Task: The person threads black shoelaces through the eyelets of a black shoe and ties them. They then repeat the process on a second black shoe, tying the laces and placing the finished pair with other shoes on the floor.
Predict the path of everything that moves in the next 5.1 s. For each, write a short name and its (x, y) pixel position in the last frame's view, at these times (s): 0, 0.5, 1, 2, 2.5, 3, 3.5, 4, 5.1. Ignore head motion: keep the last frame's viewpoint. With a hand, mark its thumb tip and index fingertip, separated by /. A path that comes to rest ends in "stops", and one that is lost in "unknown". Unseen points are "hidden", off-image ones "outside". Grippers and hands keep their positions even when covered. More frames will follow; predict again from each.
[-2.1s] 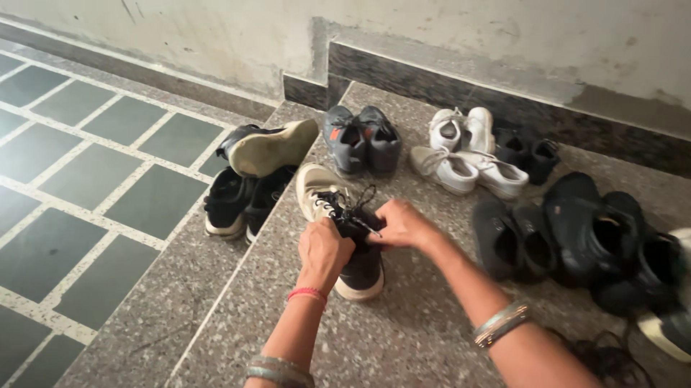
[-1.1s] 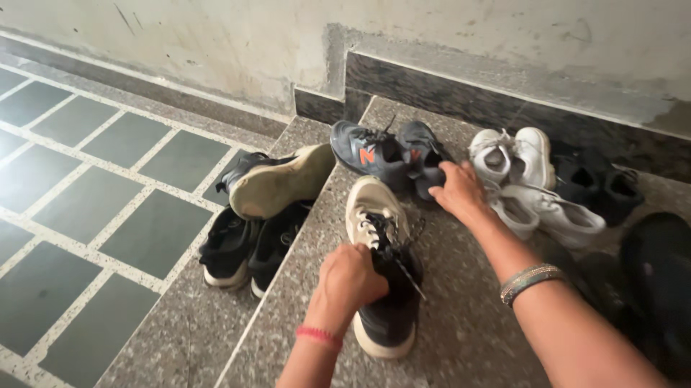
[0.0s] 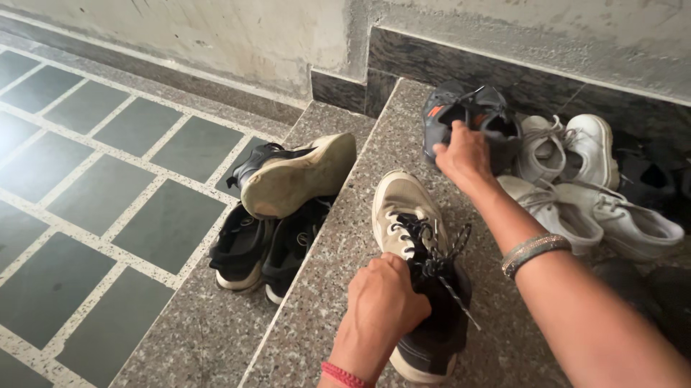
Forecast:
black and cream sneaker: (421, 275) (453, 255) (462, 272) stops
black and cream sneaker: (294, 176) (294, 176) (289, 174) (297, 177) (300, 171) (334, 230) (362, 259) (341, 245) (372, 262)
left hand: (414, 295)/(393, 279) (437, 260)/(424, 246) (278, 179)/(231, 194) (297, 200)/(253, 205) (310, 198)/(264, 185) (332, 306)/(292, 270) (316, 271)/(308, 260) (282, 278)/(285, 268) (336, 265)/(322, 249)
right hand: (434, 146)/(454, 125) (469, 190)/(474, 184) (372, 225)/(380, 201) (332, 258)/(342, 236) (343, 254)/(355, 189) (332, 309)/(342, 273) (362, 353)/(350, 325) (336, 364)/(315, 331) (384, 358)/(377, 327)

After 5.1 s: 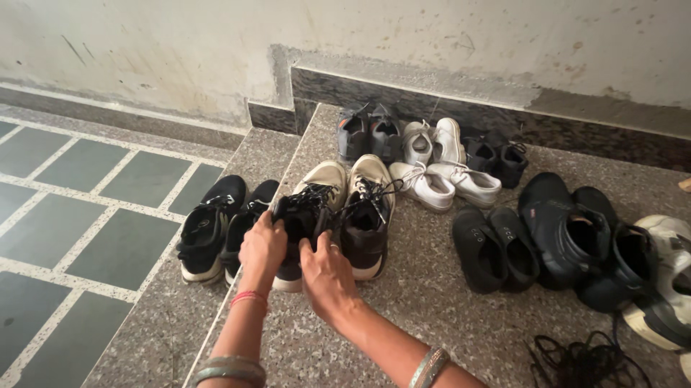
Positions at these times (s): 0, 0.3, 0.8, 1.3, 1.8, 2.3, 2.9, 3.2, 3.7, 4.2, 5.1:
black shoelace: (583, 361) (583, 361) (583, 361) (583, 361) (583, 361) (583, 361) (554, 376) (574, 364) (567, 341) (614, 355) (576, 332)
left hand: (281, 220)/(271, 214) (283, 209)/(280, 191) (432, 142)/(430, 136) (544, 168)/(537, 161) (523, 187)/(510, 172) (521, 310)/(525, 303) (482, 327)/(487, 318) (480, 324)/(484, 316) (525, 289)/(515, 260) (596, 268)/(590, 259) (471, 291)/(467, 284)
right hand: (313, 262)/(307, 244) (317, 234)/(321, 244) (443, 153)/(449, 148) (585, 199)/(589, 188) (622, 227)/(622, 217) (571, 334)/(568, 340) (519, 351)/(540, 355) (522, 339)/(525, 338) (556, 274)/(552, 269) (632, 232)/(629, 230) (561, 240)/(555, 236)

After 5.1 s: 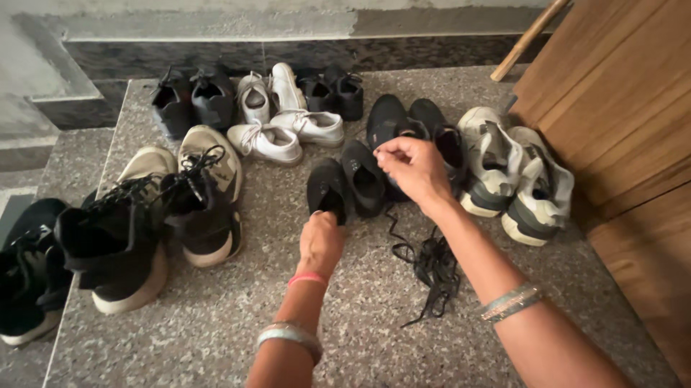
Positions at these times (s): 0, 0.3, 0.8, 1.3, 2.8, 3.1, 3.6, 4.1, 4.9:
small black canvas shoe: (326, 192) (315, 235) (296, 276) (297, 266) (301, 260) (302, 261) (324, 266) (329, 276) (329, 276)
black shoelace: (399, 237) (433, 253) (389, 248) (384, 240) (387, 234) (387, 236) (285, 248) (292, 252) (333, 243)
left hand: (339, 231)/(335, 225) (317, 278)/(313, 272) (291, 276)/(285, 255) (296, 263)/(292, 256) (300, 261)/(296, 252) (299, 260)/(296, 256) (225, 242)/(215, 234) (252, 153)/(245, 147) (320, 231)/(306, 216)
right hand: (379, 158)/(375, 156) (341, 209)/(342, 205) (320, 245)/(318, 239) (315, 246)/(314, 247) (311, 247)/(311, 244) (301, 256)/(309, 246) (334, 256)/(330, 234) (312, 205)/(310, 189) (346, 180)/(342, 177)

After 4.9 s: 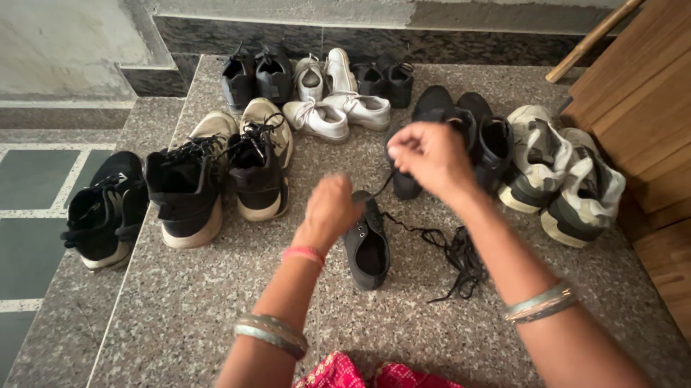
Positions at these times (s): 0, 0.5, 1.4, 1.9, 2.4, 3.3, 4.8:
black shoelace: (382, 192) (404, 223) (425, 234) (423, 232) (343, 209) (332, 187) (361, 166)
left hand: (359, 201)/(348, 186) (368, 240)/(352, 216) (348, 232)/(352, 222) (348, 225)/(354, 220) (325, 197)/(325, 198) (289, 139)/(286, 137) (360, 79)/(358, 60)
right hand: (392, 152)/(389, 149) (446, 137)/(448, 129) (367, 222)/(366, 217) (365, 223)/(369, 218) (376, 230)/(388, 208) (402, 180)/(401, 182) (384, 85)/(381, 73)

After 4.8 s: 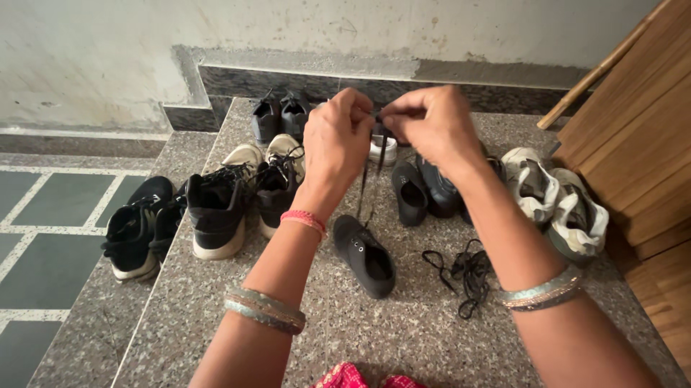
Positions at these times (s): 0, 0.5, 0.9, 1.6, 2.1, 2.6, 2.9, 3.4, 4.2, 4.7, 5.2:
black shoelace: (366, 189) (359, 185) (356, 188) (367, 174) (382, 171) (375, 166) (371, 181) (375, 186) (381, 182) (377, 188) (380, 191)
left hand: (366, 119)/(365, 105) (354, 126)/(348, 114) (358, 128)/(348, 118) (355, 259)/(354, 259) (351, 262)/(350, 266) (383, 174)/(373, 166) (374, 143)/(371, 151) (383, 114)/(373, 119) (380, 174)/(370, 174) (371, 156)/(372, 151) (373, 162)/(374, 181)
right hand: (386, 124)/(384, 115) (364, 137)/(363, 130) (363, 139)/(362, 128) (380, 106)/(378, 103) (406, 89)/(402, 82) (378, 140)/(373, 127) (378, 137)/(377, 126) (376, 156)/(381, 144) (386, 143)/(382, 150) (381, 159)/(377, 153) (385, 171)/(386, 160)

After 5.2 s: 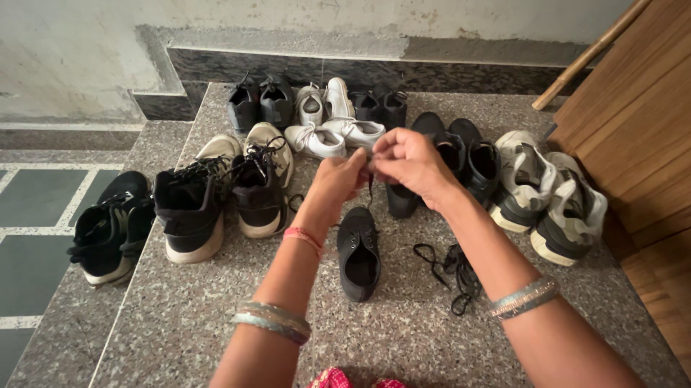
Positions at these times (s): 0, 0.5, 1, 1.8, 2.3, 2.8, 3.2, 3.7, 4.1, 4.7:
black shoelace: (369, 185) (371, 191) (379, 194) (372, 224) (389, 226) (343, 224) (337, 224) (351, 239) (346, 234) (315, 222)
left hand: (361, 154)/(362, 174) (369, 180)/(365, 179) (372, 200)/(368, 196) (382, 180)/(380, 178) (357, 249)/(342, 229) (347, 242)/(344, 236) (347, 245)/(345, 237) (346, 239)/(346, 237) (343, 231)/(342, 233) (220, 156)/(214, 160)
right hand: (374, 165)/(375, 152) (382, 164)/(375, 182) (401, 162)/(396, 163) (401, 156)/(398, 157) (408, 174)/(405, 170) (362, 239)/(361, 235) (358, 240)/(358, 238) (361, 242)/(361, 234) (357, 246)/(354, 230) (351, 255)/(365, 219)

